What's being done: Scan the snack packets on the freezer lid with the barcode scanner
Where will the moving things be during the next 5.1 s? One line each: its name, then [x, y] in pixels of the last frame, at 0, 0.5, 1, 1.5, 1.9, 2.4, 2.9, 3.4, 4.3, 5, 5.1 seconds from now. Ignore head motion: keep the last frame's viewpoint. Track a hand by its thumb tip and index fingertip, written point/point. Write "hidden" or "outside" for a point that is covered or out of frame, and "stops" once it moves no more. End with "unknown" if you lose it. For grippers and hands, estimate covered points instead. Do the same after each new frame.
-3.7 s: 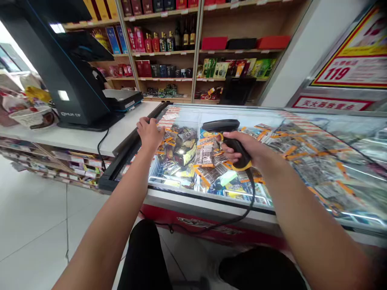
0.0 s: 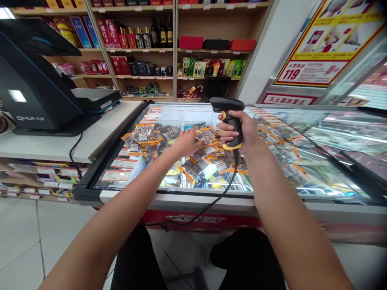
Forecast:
black and yellow barcode scanner: [230, 118] [226, 121] [215, 131] [220, 125] [232, 117] [225, 124] [215, 135] [246, 121] [242, 132] stops
orange-edged snack packet: [204, 137] [190, 134] [178, 126] [155, 123] hidden hidden hidden hidden hidden hidden hidden
orange-edged snack packet: hidden hidden hidden hidden [197, 145] [185, 128] [174, 121] hidden hidden hidden hidden
left hand: [205, 142]/[199, 131] [191, 145]/[188, 127] [176, 130]/[177, 115] [158, 128]/[158, 116] [199, 143]/[191, 137] [185, 134]/[182, 128] [173, 123]/[172, 118] [179, 132]/[182, 121] unknown
right hand: [226, 113]/[225, 117] [220, 117]/[220, 121] [207, 129]/[209, 134] [212, 122]/[215, 127] [225, 113]/[226, 117] [218, 120]/[222, 125] [204, 134]/[210, 138] [239, 118]/[239, 124] [237, 129]/[230, 133] [243, 126]/[234, 136] [243, 126]/[235, 136]

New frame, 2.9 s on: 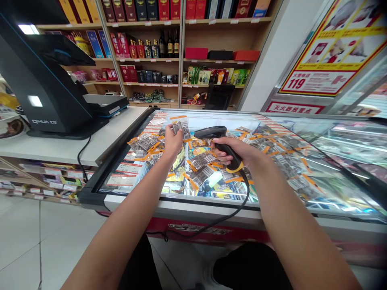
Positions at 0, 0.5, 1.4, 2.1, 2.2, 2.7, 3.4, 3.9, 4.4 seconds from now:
black and yellow barcode scanner: [221, 143] [254, 130] [249, 140] [251, 139] [251, 139] [251, 141] [252, 138] [252, 140] [245, 149]
orange-edged snack packet: hidden hidden hidden [202, 132] [201, 132] [200, 131] [173, 137] hidden hidden
orange-edged snack packet: [201, 160] [201, 160] [201, 160] [201, 160] [201, 160] [201, 160] [201, 160] [200, 152] [186, 134]
left hand: [179, 129]/[178, 125] [185, 138]/[187, 128] unknown
right hand: [211, 142]/[217, 145] [246, 127]/[246, 132] [244, 137]/[237, 141] [251, 135]/[242, 145] [251, 135]/[242, 145] [252, 136]/[243, 146] [250, 133]/[241, 140] [249, 134]/[240, 142] [240, 144]/[237, 155]

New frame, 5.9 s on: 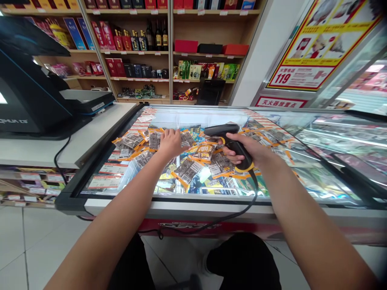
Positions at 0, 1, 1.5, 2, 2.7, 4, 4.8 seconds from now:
black and yellow barcode scanner: [232, 141] [233, 138] [235, 136] [231, 145] [231, 145] [232, 140] [229, 152]
orange-edged snack packet: [184, 141] [170, 136] [169, 136] hidden hidden hidden hidden
orange-edged snack packet: [187, 171] [187, 171] [185, 165] [171, 131] [171, 130] hidden hidden
orange-edged snack packet: hidden hidden hidden [191, 160] [191, 160] [189, 159] [186, 149]
left hand: [188, 147]/[180, 132] [172, 147]/[167, 126] [190, 168]/[186, 155] [176, 129]/[166, 123] [176, 130]/[167, 123] [196, 167]/[191, 150] [175, 146]/[178, 142]
right hand: [225, 135]/[226, 147] [226, 133]/[224, 140] [227, 130]/[227, 137] [224, 142]/[223, 152] [226, 141]/[225, 151] [225, 135]/[224, 145] [226, 151]/[223, 159]

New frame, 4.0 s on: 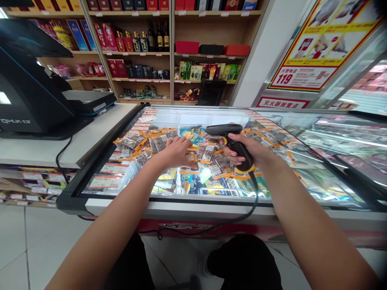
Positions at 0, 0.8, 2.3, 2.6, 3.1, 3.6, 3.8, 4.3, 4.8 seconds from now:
black and yellow barcode scanner: [233, 141] [231, 153] [234, 142] [234, 142] [234, 141] [231, 147] [230, 149] [230, 150] [235, 141]
orange-edged snack packet: [190, 160] [187, 149] [174, 135] [156, 134] hidden hidden hidden hidden hidden
orange-edged snack packet: hidden hidden [206, 152] [206, 152] [206, 152] [196, 147] [192, 148] [194, 149] [176, 147]
left hand: [196, 167]/[192, 151] [176, 146]/[179, 142] [164, 132]/[170, 129] [150, 135]/[157, 133] [175, 141]/[182, 134] [199, 154]/[192, 146] [196, 153]/[186, 147] [195, 153]/[196, 145] [181, 152]/[177, 146]
right hand: [226, 136]/[225, 145] [228, 152]/[225, 159] [229, 139]/[225, 148] [228, 137]/[224, 147] [229, 136]/[225, 145] [225, 142]/[227, 154] [225, 143]/[225, 155] [224, 144]/[226, 158] [229, 131]/[226, 143]

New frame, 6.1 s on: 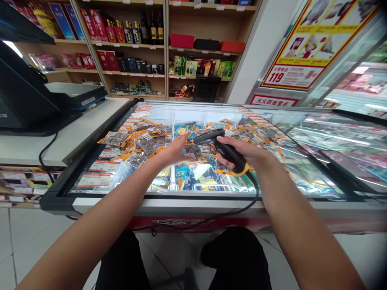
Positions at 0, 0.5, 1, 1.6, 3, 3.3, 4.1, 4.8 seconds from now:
black and yellow barcode scanner: [220, 145] [232, 121] [239, 117] [243, 119] [226, 134] [230, 127] [236, 123] [229, 137]
orange-edged snack packet: [192, 151] [178, 143] hidden hidden hidden hidden hidden hidden
orange-edged snack packet: hidden hidden hidden [199, 128] [184, 127] [181, 140] hidden hidden
orange-edged snack packet: hidden hidden hidden hidden hidden hidden [209, 139] [193, 140]
left hand: [193, 159]/[192, 132] [177, 149]/[183, 142] [190, 141]/[197, 126] [193, 131]/[197, 128] [176, 125]/[185, 117] [173, 135]/[181, 135] [199, 143]/[199, 136] [194, 146]/[193, 139]
right hand: [215, 138]/[214, 151] [231, 111]/[224, 123] [242, 105]/[235, 118] [243, 107]/[237, 118] [223, 126]/[219, 140] [226, 117]/[224, 130] [232, 113]/[228, 123] [222, 131]/[225, 143]

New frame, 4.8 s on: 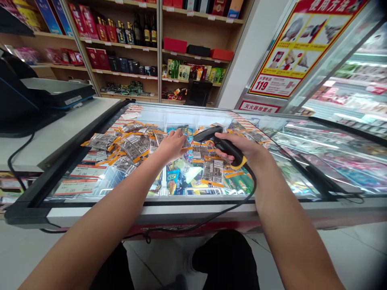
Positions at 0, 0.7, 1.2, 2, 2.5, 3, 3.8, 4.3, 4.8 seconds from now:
black and yellow barcode scanner: [219, 141] [224, 132] [220, 142] [223, 135] [231, 127] [219, 142] [217, 144] [217, 144] [221, 139]
orange-edged snack packet: [184, 143] [171, 145] hidden hidden hidden hidden hidden hidden hidden
orange-edged snack packet: [200, 153] [200, 153] [200, 151] [180, 145] [173, 142] hidden hidden hidden hidden
orange-edged snack packet: [213, 172] [213, 172] [213, 172] [213, 172] [212, 172] [185, 147] stops
left hand: [186, 150]/[185, 142] [177, 148]/[173, 140] [193, 163]/[203, 157] [183, 151]/[181, 143] [215, 185]/[223, 167] [191, 154]/[187, 140] stops
right hand: [212, 135]/[216, 147] [220, 122]/[217, 132] [213, 135]/[213, 145] [220, 126]/[215, 138] [232, 114]/[221, 126] [212, 134]/[215, 148] [210, 137]/[214, 150] [210, 137]/[213, 151] [215, 130]/[217, 147]

